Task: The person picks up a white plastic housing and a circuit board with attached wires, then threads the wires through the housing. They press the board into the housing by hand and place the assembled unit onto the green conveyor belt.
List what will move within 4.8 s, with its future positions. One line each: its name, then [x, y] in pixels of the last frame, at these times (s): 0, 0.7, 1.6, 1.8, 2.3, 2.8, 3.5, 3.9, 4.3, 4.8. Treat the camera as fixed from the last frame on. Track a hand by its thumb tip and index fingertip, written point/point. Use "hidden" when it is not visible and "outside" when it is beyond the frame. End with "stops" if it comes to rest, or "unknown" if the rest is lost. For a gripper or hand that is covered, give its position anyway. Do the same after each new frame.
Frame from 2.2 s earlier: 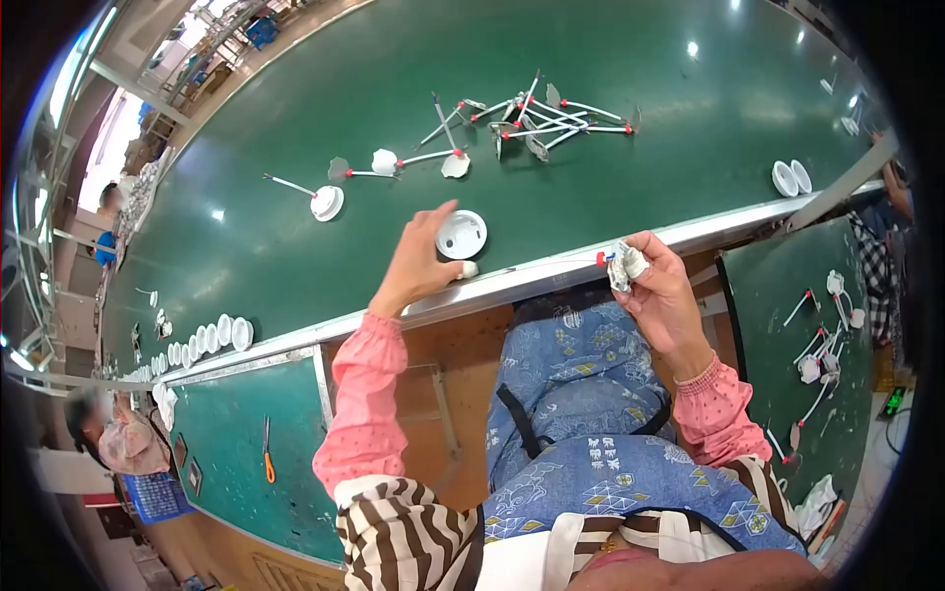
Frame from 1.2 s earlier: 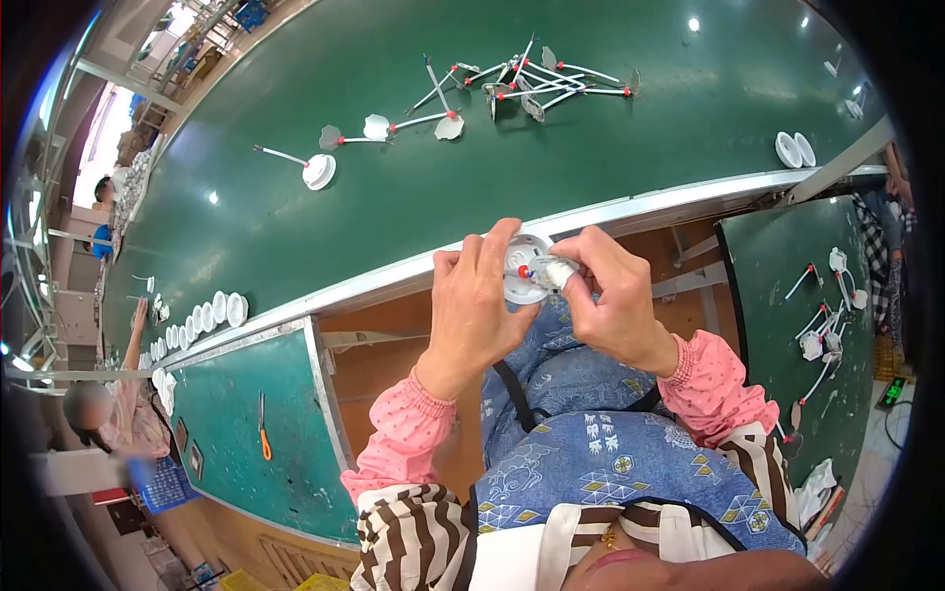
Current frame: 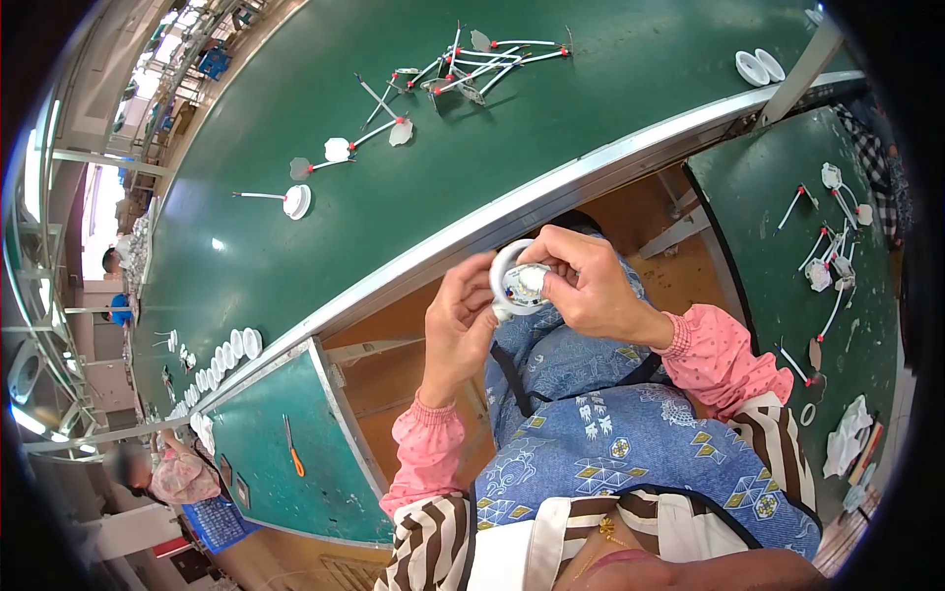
white round plastic housing: [518, 276] [539, 304] [550, 298] [550, 301] [533, 299] [516, 298] [529, 305] [528, 308] [515, 313] [515, 296]
circuit board with wire: [526, 284] [551, 308] hidden hidden [548, 294] [518, 299] [530, 307] [529, 310] [516, 313] [515, 295]
left hand: [506, 304]/[490, 254] [520, 328]/[526, 322] [530, 326]/[548, 326] [531, 332]/[547, 330] [521, 329]/[534, 319] [519, 325]/[503, 282] [522, 317]/[518, 294] [520, 310]/[521, 293] [503, 310]/[505, 290] [502, 297]/[488, 264]
right hand: [543, 278]/[536, 268] [547, 340]/[510, 293] [531, 313]/[522, 285] [528, 310]/[529, 297] [530, 330]/[515, 280] [557, 318]/[526, 275] [543, 295]/[534, 279] [536, 293]/[535, 282] [526, 302]/[522, 289] [525, 285]/[526, 278]

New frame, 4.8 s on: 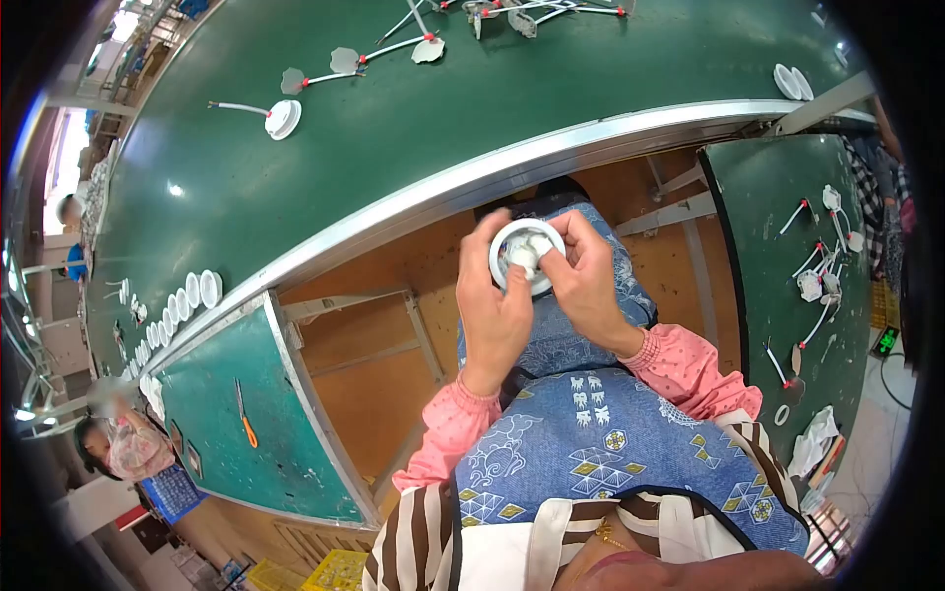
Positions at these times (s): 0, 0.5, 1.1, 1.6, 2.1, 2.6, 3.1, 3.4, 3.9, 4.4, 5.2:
white round plastic housing: [527, 256] [520, 274] [453, 267] [465, 285] [520, 285] [511, 287] [509, 272] [506, 274] [200, 182] [257, 128] [257, 128]
circuit board with wire: [527, 254] [518, 272] hidden hidden [522, 284] [514, 284] [511, 266] [511, 272] hidden hidden hidden
circuit board with wire: [344, 61] [344, 61] [344, 61] [344, 61] [344, 61] [344, 61] [344, 61] [344, 61] [344, 61] [416, 79] [553, 139]
left hand: [514, 256]/[502, 216] [501, 279]/[503, 239] [453, 267]/[476, 256] [455, 268]/[480, 250] [508, 287]/[506, 256] [498, 279]/[502, 252] [503, 281]/[493, 246] [500, 278]/[495, 248] [216, 189]/[202, 166] [247, 161]/[238, 143] [522, 183]/[540, 172]
right hand: [538, 245]/[540, 238] [527, 263]/[522, 241] [512, 273]/[480, 242] [504, 273]/[472, 234] [538, 272]/[523, 248] [522, 265]/[519, 255] [526, 260]/[524, 248] [525, 260]/[521, 248] [470, 177]/[450, 140] [364, 61]/[349, 44] [592, 158]/[551, 110]

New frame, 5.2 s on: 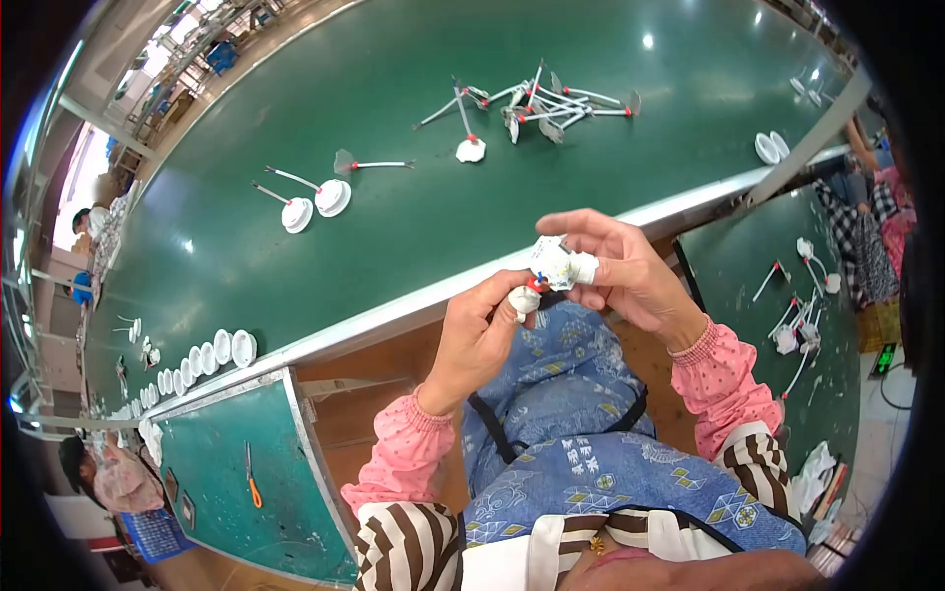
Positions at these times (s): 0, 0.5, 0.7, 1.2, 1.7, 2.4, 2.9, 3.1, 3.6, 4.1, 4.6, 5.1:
circuit board with wire: [552, 263] [558, 314] [570, 309] [504, 302] [467, 324] [467, 357] [465, 356] [466, 366] [473, 365] [483, 356] [484, 355] [490, 364]
left hand: [530, 293]/[543, 283] [535, 343]/[545, 346] [482, 375]/[486, 362] [309, 379]/[296, 356] [448, 357]/[450, 343] [462, 377]/[472, 383] [449, 387]/[460, 403] [456, 389]/[466, 401] [469, 393]/[478, 396] [475, 380]/[485, 376] [462, 388]/[477, 396] [475, 386]/[490, 383]
right hand: [580, 274]/[551, 236] [572, 317]/[550, 301] [572, 315]/[556, 302] [499, 311]/[478, 294] [463, 327]/[453, 313] [467, 360]/[453, 348] [459, 361]/[450, 345] [464, 370]/[452, 357] [468, 370]/[454, 357] [484, 361]/[469, 348] [487, 363]/[472, 347] [496, 371]/[476, 356]

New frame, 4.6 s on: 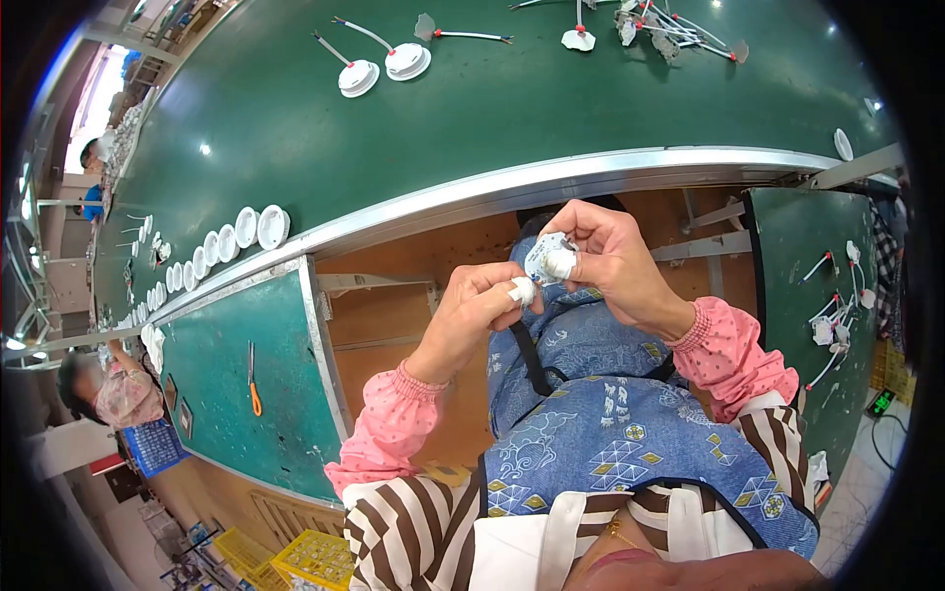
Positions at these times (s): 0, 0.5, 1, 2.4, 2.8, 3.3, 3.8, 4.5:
circuit board with wire: [549, 259] [552, 271] [573, 251] [666, 174] [653, 238] [654, 263] [648, 268] [627, 263]
white round plastic housing: [273, 226] [273, 226] [273, 226] [499, 149] [539, 169] [548, 187] [553, 191] [561, 196]
left hand: [521, 294]/[535, 307] [536, 294]/[550, 293] [524, 271]/[538, 261] [505, 183]/[481, 117] [543, 214]/[518, 132] [545, 234]/[539, 146] [536, 233]/[546, 153] [543, 233]/[562, 159]
right hand: [557, 268]/[542, 246] [563, 279]/[542, 259] [584, 263]/[565, 243] [684, 177]/[664, 154] [657, 241]/[647, 217] [661, 272]/[646, 242] [653, 276]/[639, 251] [640, 269]/[619, 242]

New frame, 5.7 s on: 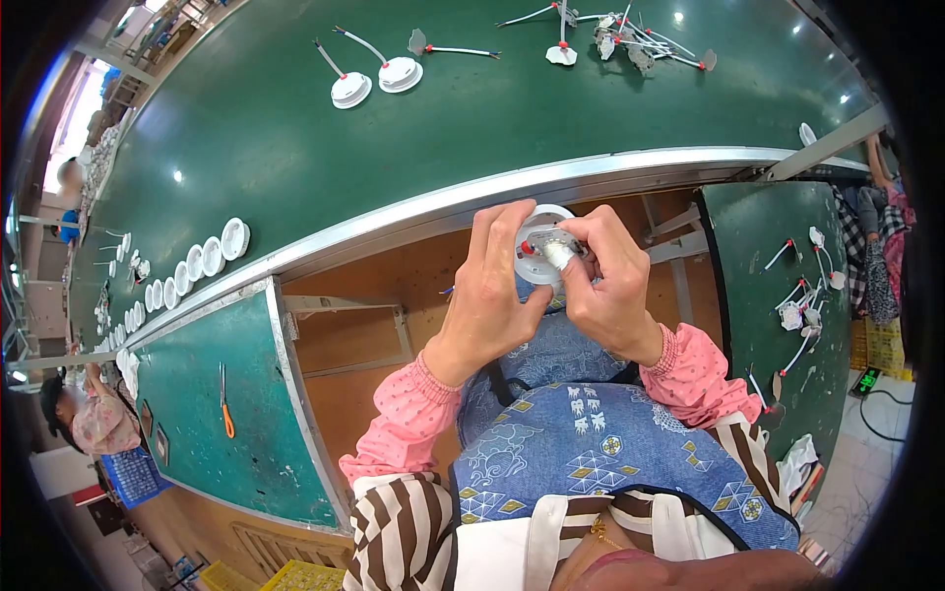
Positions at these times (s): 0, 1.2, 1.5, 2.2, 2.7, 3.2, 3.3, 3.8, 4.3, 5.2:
circuit board with wire: [549, 245] [559, 265] [567, 270] [581, 295] [568, 285] [544, 282] [538, 280] [530, 275] [536, 276] [538, 286]
white round plastic housing: [543, 245] [575, 256] [578, 266] [568, 300] [556, 289] [535, 274] [534, 269] [530, 274] [535, 276] [538, 286]
left hand: [540, 281]/[532, 203] [528, 281]/[531, 253] [535, 291]/[542, 292] [530, 324]/[549, 323] [528, 314]/[541, 317] [527, 309]/[517, 269] [523, 304]/[513, 259] [524, 286]/[516, 261] stops
right hand: [571, 253]/[565, 235] [590, 275]/[590, 258] [587, 287]/[587, 252] [565, 334]/[545, 290] [552, 329]/[527, 266] [560, 297]/[536, 237] [577, 288]/[563, 245] [559, 268]/[549, 254] [556, 269]/[541, 246] [552, 272]/[547, 260]

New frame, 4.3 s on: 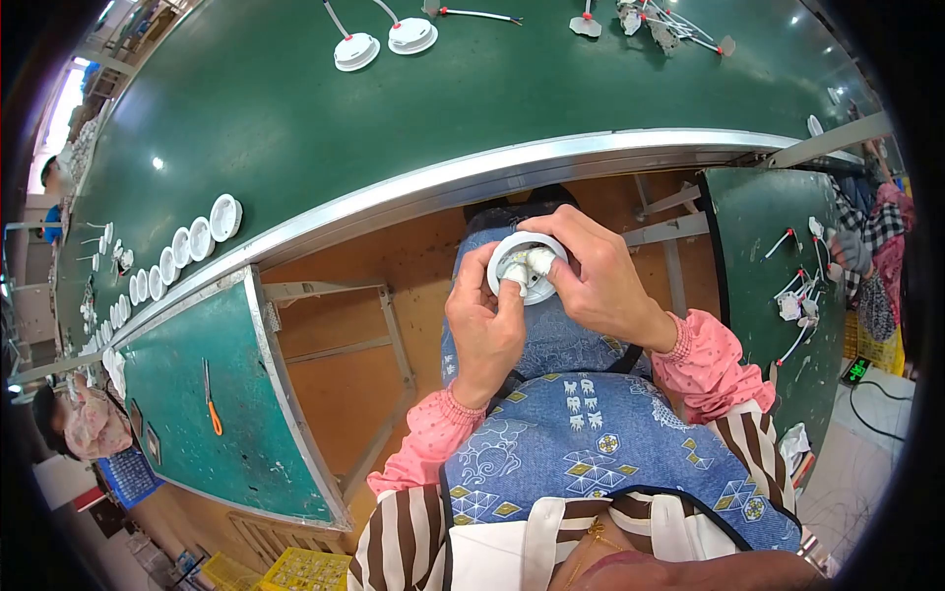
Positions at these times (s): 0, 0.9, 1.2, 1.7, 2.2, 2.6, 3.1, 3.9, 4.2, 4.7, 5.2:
circuit board with wire: [529, 267] [531, 278] [526, 271] [526, 273] [522, 282] [519, 273] [513, 275] [515, 266] [517, 273] [507, 270] [493, 263]
white round plastic housing: [527, 267] [531, 278] [526, 272] [528, 274] [523, 283] [521, 274] [514, 277] [516, 267] [520, 275] [508, 271] [493, 267]
left hand: [511, 273]/[507, 248] [513, 279]/[514, 251] [510, 266]/[517, 245] [509, 275]/[514, 238] [507, 276]/[516, 250] [507, 278]/[507, 243] [497, 280]/[500, 248] [500, 269]/[497, 238] [500, 276]/[499, 243] [490, 276]/[494, 244] [490, 276]/[488, 239]
right hand: [551, 260]/[535, 234] [547, 263]/[542, 251] [537, 256]/[534, 246] [535, 262]/[530, 248] [529, 266]/[526, 259] [531, 265]/[525, 253] [524, 267]/[516, 256] [526, 255]/[524, 247] [527, 261]/[523, 252] [517, 259]/[515, 254] [508, 260]/[500, 249]

